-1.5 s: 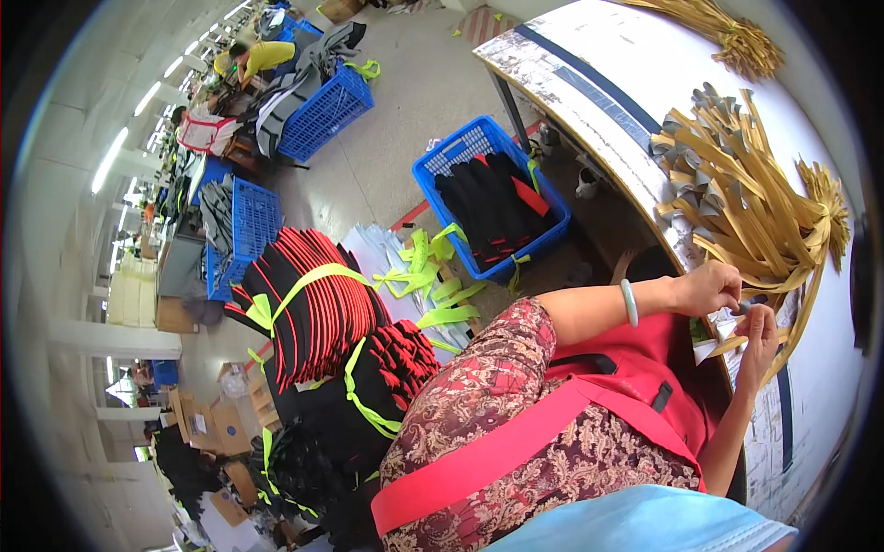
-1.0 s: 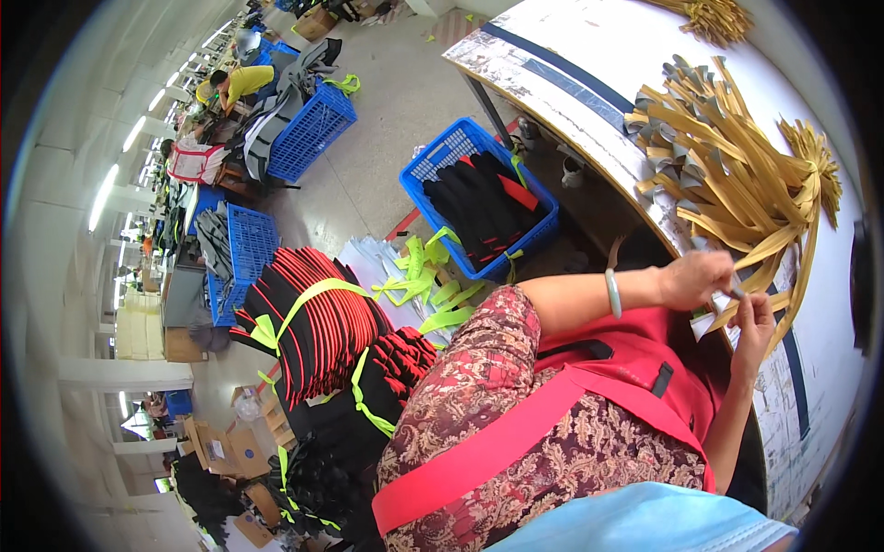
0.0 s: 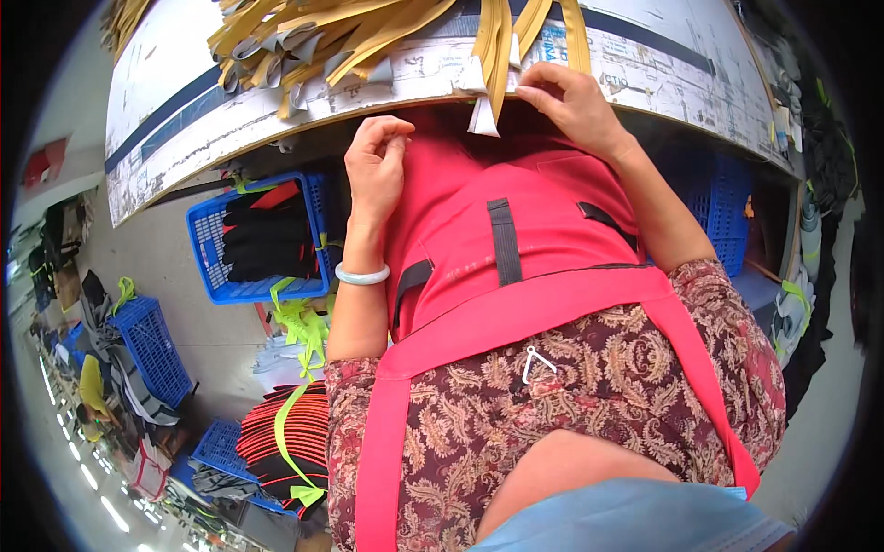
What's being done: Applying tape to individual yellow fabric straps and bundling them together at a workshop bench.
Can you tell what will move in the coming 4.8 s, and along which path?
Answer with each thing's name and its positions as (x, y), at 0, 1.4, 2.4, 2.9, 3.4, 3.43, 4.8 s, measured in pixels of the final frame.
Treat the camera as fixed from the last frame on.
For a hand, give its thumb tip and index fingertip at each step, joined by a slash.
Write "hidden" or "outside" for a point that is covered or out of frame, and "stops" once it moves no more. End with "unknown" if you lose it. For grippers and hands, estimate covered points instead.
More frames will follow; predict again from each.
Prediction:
yellow strap with grey tip: (485, 39) outside (457, 3) (245, 13) hidden hidden hidden
yellow strap with grey tip: (499, 62) (499, 62) (499, 62) (499, 62) (495, 59) (499, 59) (481, 15)
left hand: (399, 134)/(408, 129) (446, 53)/(448, 49) (433, 43)/(433, 28) (199, 89)/(200, 88) (478, 135)/(499, 124) (478, 135)/(498, 125) (446, 69)/(451, 67)
right hand: (524, 89)/(527, 87) (463, 48)/(455, 40) (460, 33)/(453, 29) (605, 15)/(600, 23) (497, 104)/(492, 124) (498, 105)/(493, 124) (462, 67)/(470, 59)

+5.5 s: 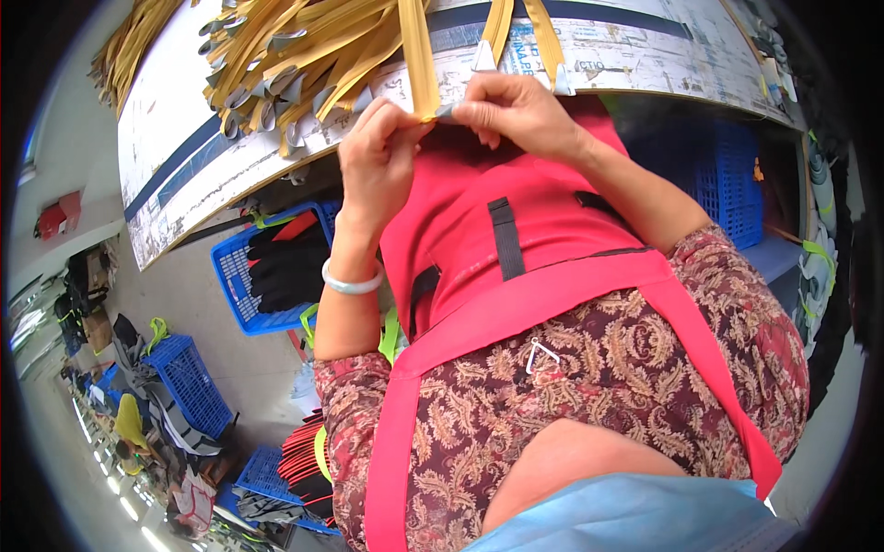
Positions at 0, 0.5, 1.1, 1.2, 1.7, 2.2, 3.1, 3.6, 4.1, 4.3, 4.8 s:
yellow strap with grey tip: (546, 39) (537, 27) (480, 11) (482, 9) outside outside outside (410, 1) (210, 88) hidden hidden
yellow strap with grey tip: (496, 28) (496, 28) (496, 28) (496, 28) (496, 28) (496, 28) (496, 28) (496, 28) (496, 28) (496, 28) (454, 4)
left hand: (407, 121)/(406, 124) (375, 146)/(376, 139) (485, 87)/(476, 83) (476, 84)/(468, 83) (474, 59)/(464, 47) (472, 68)/(461, 62) (432, 60)/(422, 57) (415, 65)/(415, 60) (196, 149)/(204, 141) (259, 110)/(253, 100) (453, 77)/(458, 73)
right hand: (457, 110)/(470, 123) (570, 97)/(554, 71) (479, 89)/(471, 66) (476, 86)/(470, 65) (479, 42)/(480, 45) (473, 47)/(475, 50) (446, 49)/(454, 51) (441, 13)/(447, 27) (517, 22)/(520, 38) (489, 52)/(496, 51) (491, 65)/(493, 66)

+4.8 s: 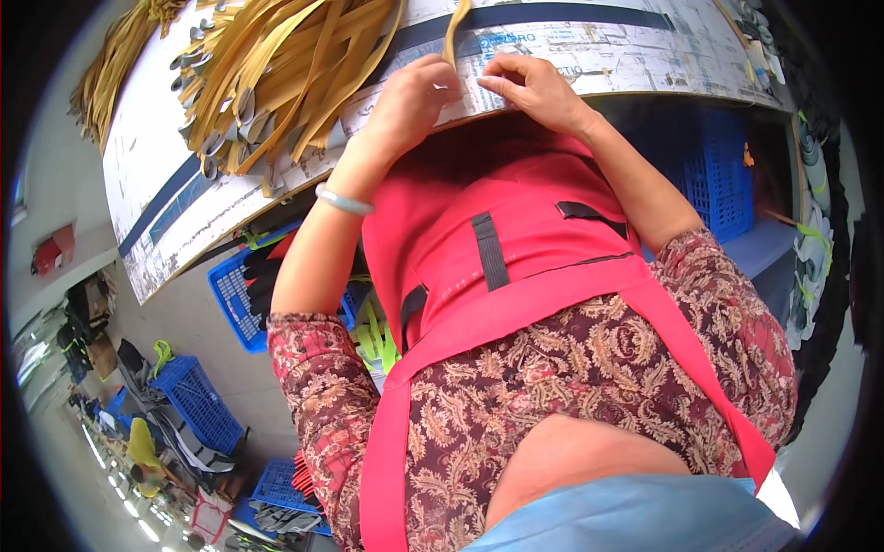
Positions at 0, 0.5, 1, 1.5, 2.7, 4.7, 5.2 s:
yellow strap with grey tip: (453, 33) (422, 29) (423, 37) (426, 23) hidden hidden hidden
left hand: (449, 97)/(454, 92) (413, 85)/(410, 76) (423, 97)/(420, 78) (400, 91)/(397, 85) (316, 153)/(315, 145) (232, 166)/(234, 159) (261, 172)/(260, 161)
right hand: (485, 83)/(486, 84) (432, 86)/(423, 78) (436, 87)/(439, 79) (409, 85)/(421, 74) (433, 72)/(441, 74) unknown

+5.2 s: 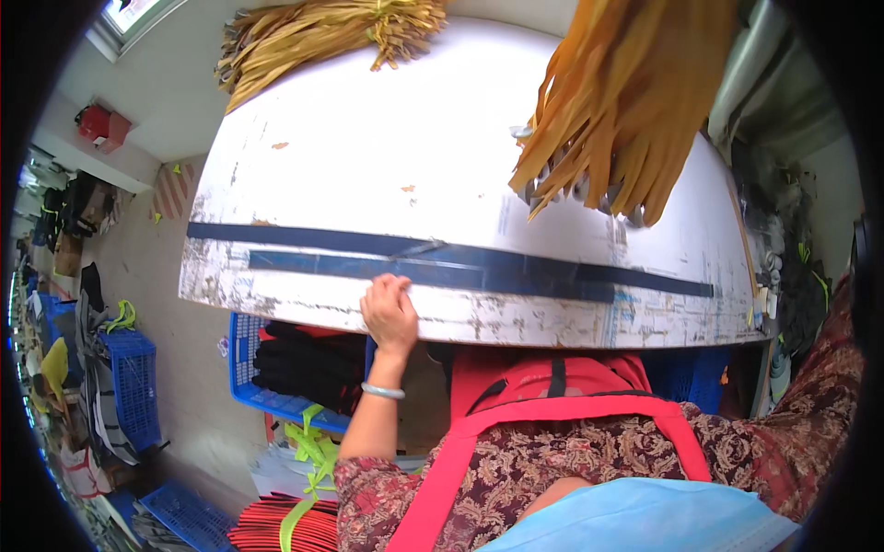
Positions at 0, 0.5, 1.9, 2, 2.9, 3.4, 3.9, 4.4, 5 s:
left hand: (397, 281)/(402, 272) (308, 269)/(297, 255) (316, 273)/(307, 257) (319, 272)/(311, 256) (339, 274)/(325, 259) (388, 484)/(392, 480) (384, 456)/(386, 452) (396, 487)/(397, 483) (364, 480)/(364, 475)

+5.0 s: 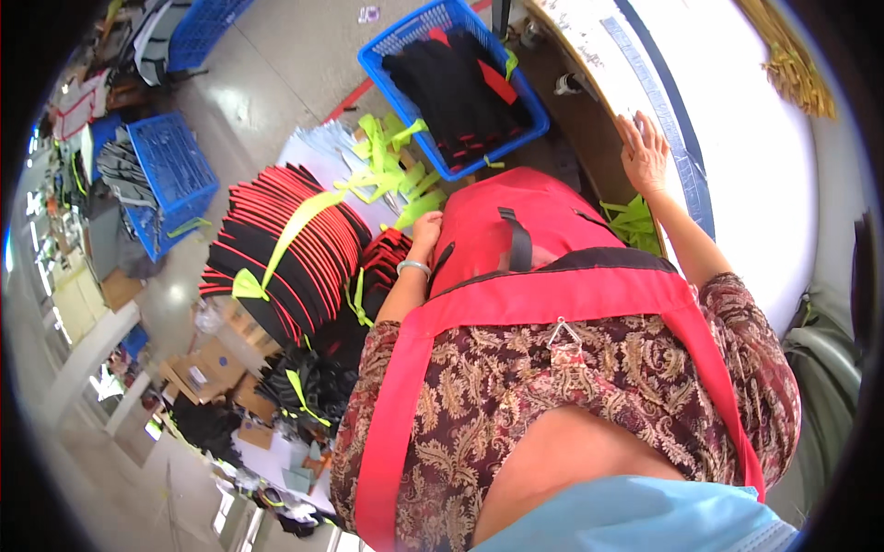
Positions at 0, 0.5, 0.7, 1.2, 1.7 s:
left hand: (439, 217)/(442, 212) (406, 188)/(408, 182) (411, 197)/(409, 194) (421, 199)/(422, 195) (445, 148)/(441, 142)
right hand: (632, 146)/(625, 115) (611, 137)/(603, 106) (619, 147)/(611, 114) (614, 99)/(619, 67) (644, 29)/outside

